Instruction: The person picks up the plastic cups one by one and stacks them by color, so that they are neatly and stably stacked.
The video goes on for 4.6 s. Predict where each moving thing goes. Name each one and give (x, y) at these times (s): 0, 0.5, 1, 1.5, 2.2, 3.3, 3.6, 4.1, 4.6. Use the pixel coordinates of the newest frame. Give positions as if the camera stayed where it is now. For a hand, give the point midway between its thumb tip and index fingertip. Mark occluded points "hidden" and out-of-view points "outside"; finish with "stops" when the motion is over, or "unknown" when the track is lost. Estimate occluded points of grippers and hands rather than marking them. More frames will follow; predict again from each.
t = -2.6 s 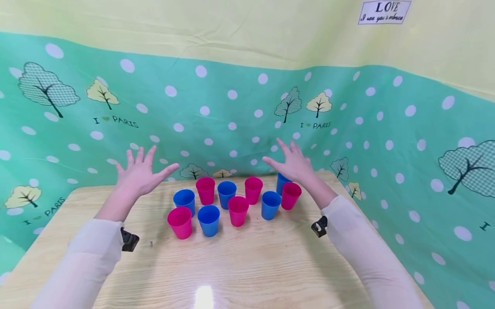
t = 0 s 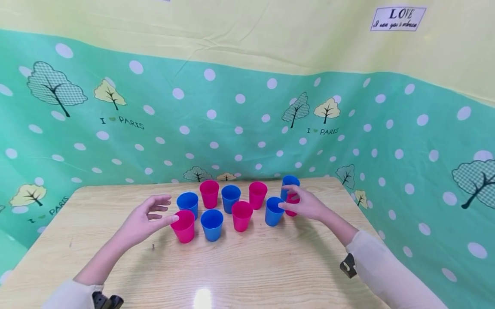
pink plastic cup: (292, 205) (292, 205) (292, 205) (292, 205) (295, 202) (296, 201) (298, 201) (302, 196) (305, 193)
left hand: (168, 208) (169, 212) (168, 217) (169, 221) (176, 226) stops
right hand: (279, 197) (287, 193) (296, 192) (300, 194) (297, 200) (294, 200) (296, 200) (299, 196) (302, 192)

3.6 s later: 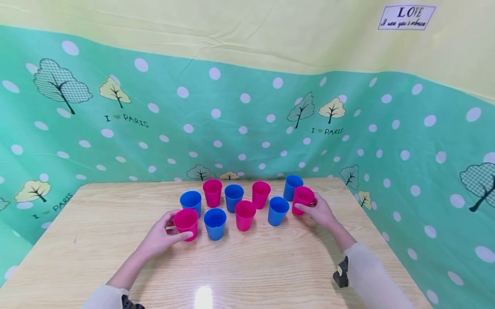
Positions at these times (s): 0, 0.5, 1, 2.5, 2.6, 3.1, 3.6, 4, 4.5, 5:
pink plastic cup: (186, 224) (187, 224) (185, 225) (168, 240) stops
pink plastic cup: (302, 201) (306, 197) (309, 193) (289, 182) (284, 183) (266, 183) (251, 186) (239, 191) (217, 193) (188, 206)
left hand: (182, 223) (183, 223) (181, 224) (166, 235) (166, 236) (165, 239) stops
right hand: (300, 200) (302, 196) (306, 192) (285, 177) (281, 179) (262, 180) (245, 181) (234, 185) (212, 186) (181, 203)

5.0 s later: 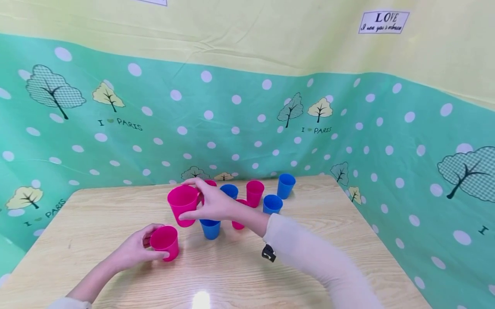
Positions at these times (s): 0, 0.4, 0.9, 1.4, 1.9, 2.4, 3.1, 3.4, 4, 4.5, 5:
pink plastic cup: (165, 243) (165, 247) (165, 249) (166, 251) (168, 253) (168, 254) (168, 256) (169, 255) (166, 250) stops
pink plastic cup: (184, 204) (169, 216) (163, 224) (162, 228) (162, 234) stops
right hand: (177, 202) (161, 213) (155, 221) (154, 225) (154, 232) (156, 234) (156, 238) (154, 237) (159, 227) (177, 216) (200, 206)

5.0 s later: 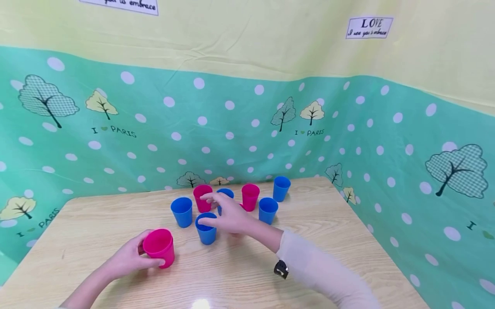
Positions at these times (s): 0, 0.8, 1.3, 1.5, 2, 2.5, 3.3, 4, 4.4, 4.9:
pink plastic cup: (235, 217) (235, 217) (235, 217) (235, 217) (235, 217) (235, 218) (235, 215) (229, 206) (220, 202) (205, 204)
right hand: (195, 211) (228, 205) (236, 210) (236, 210) (235, 212) (235, 216) (233, 216) (227, 206) (217, 202) (202, 204)

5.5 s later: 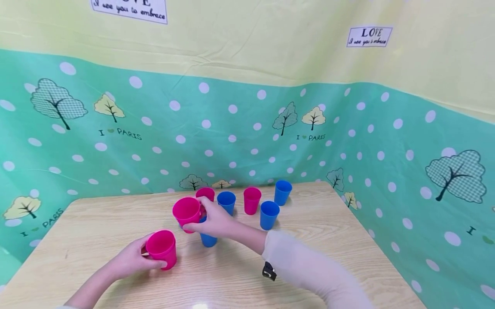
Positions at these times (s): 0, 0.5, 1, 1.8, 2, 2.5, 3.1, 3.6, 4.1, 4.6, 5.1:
pink plastic cup: (188, 214) (174, 218) (167, 216) (155, 229) (156, 231) (158, 233) (159, 238) stops
right hand: (184, 217) (171, 220) (163, 220) (149, 230) (150, 232) (153, 235) (153, 240) (153, 244) (154, 245) (155, 242) (159, 236)

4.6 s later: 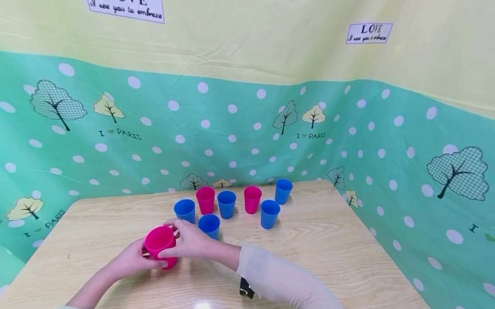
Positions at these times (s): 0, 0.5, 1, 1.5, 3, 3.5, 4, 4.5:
right hand: (155, 242) (159, 236) (173, 223) (203, 205) (253, 192) (251, 195) stops

